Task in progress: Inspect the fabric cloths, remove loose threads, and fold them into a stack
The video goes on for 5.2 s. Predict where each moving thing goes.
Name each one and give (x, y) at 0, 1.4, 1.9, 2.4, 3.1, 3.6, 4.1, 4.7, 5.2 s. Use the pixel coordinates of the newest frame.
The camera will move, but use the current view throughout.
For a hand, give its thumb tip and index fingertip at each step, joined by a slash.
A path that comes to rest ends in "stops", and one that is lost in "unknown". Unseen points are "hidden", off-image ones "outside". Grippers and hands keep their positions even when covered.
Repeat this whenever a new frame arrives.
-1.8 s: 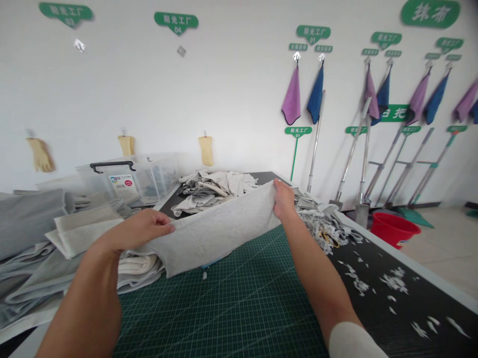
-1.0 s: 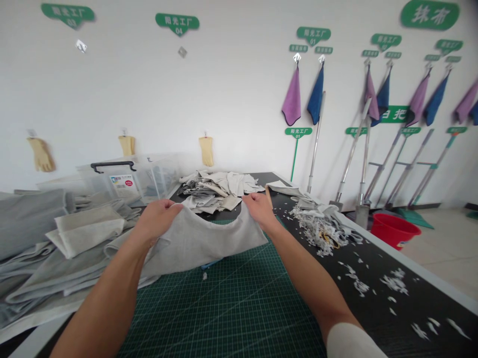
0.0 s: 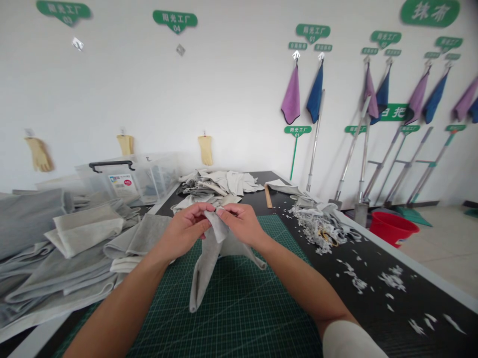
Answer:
light grey fabric cloth: (218, 249) (216, 267) (213, 263) (208, 264) (213, 265) (213, 264) (212, 266) (216, 271) (216, 271)
left hand: (213, 220)/(216, 210) (212, 222)/(206, 237) (210, 220)/(212, 227) (209, 219)/(213, 223) (212, 220)/(207, 226) (213, 222)/(207, 231) (213, 226)/(211, 212) (212, 224)/(210, 229) (208, 223)/(204, 232)
right hand: (219, 211)/(217, 220) (220, 230)/(210, 228) (216, 223)/(218, 225) (215, 231)/(215, 230) (227, 222)/(225, 231) (230, 220)/(223, 228) (220, 217)/(225, 226) (216, 223)/(220, 226) (219, 215)/(221, 221)

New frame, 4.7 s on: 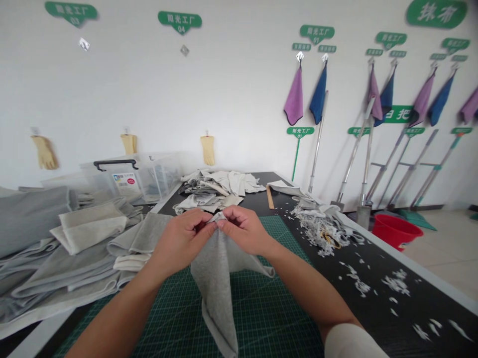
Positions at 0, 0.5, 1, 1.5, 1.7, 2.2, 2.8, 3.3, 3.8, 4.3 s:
light grey fabric cloth: (219, 271) (219, 270) (216, 271) (214, 275) (218, 277) (239, 272) (251, 253) (230, 237) (228, 232) (246, 260)
left hand: (215, 224)/(213, 229) (211, 223)/(208, 231) (214, 225)/(208, 237) (212, 230)/(206, 239) (214, 232)/(212, 237) (212, 255)/(213, 262) (216, 264)/(209, 261) (201, 225)/(185, 237) (200, 215)/(199, 215) (207, 228)/(204, 226)
right hand: (220, 223)/(223, 226) (223, 215)/(224, 221) (220, 220)/(221, 224) (213, 231)/(219, 229) (221, 226)/(222, 229) (245, 206)/(247, 209) (264, 190)/(264, 194) (272, 181)/(272, 183) (270, 181)/(272, 184) (286, 184)/(287, 186)

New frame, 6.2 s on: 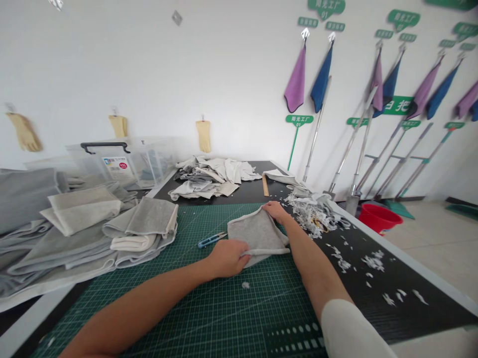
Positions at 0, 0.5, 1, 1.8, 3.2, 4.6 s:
light grey fabric cloth: (258, 234) (258, 236) (244, 231) (235, 204) (226, 235) (233, 238)
left hand: (249, 255)/(245, 255) (252, 260)/(249, 244) (256, 252)/(247, 228) (230, 219)/(228, 218) (224, 213)/(228, 209) (223, 213)/(235, 208)
right hand: (261, 206)/(262, 206) (257, 214)/(262, 216) unknown

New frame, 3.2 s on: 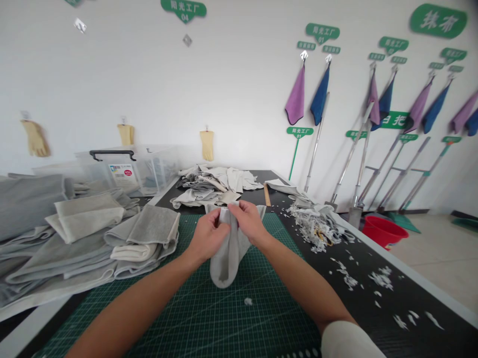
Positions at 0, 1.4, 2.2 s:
left hand: (229, 223)/(233, 219) (228, 224)/(240, 219) (231, 233)/(231, 230)
right hand: (230, 204)/(234, 215) (226, 216)/(228, 215) (246, 218)/(240, 219)

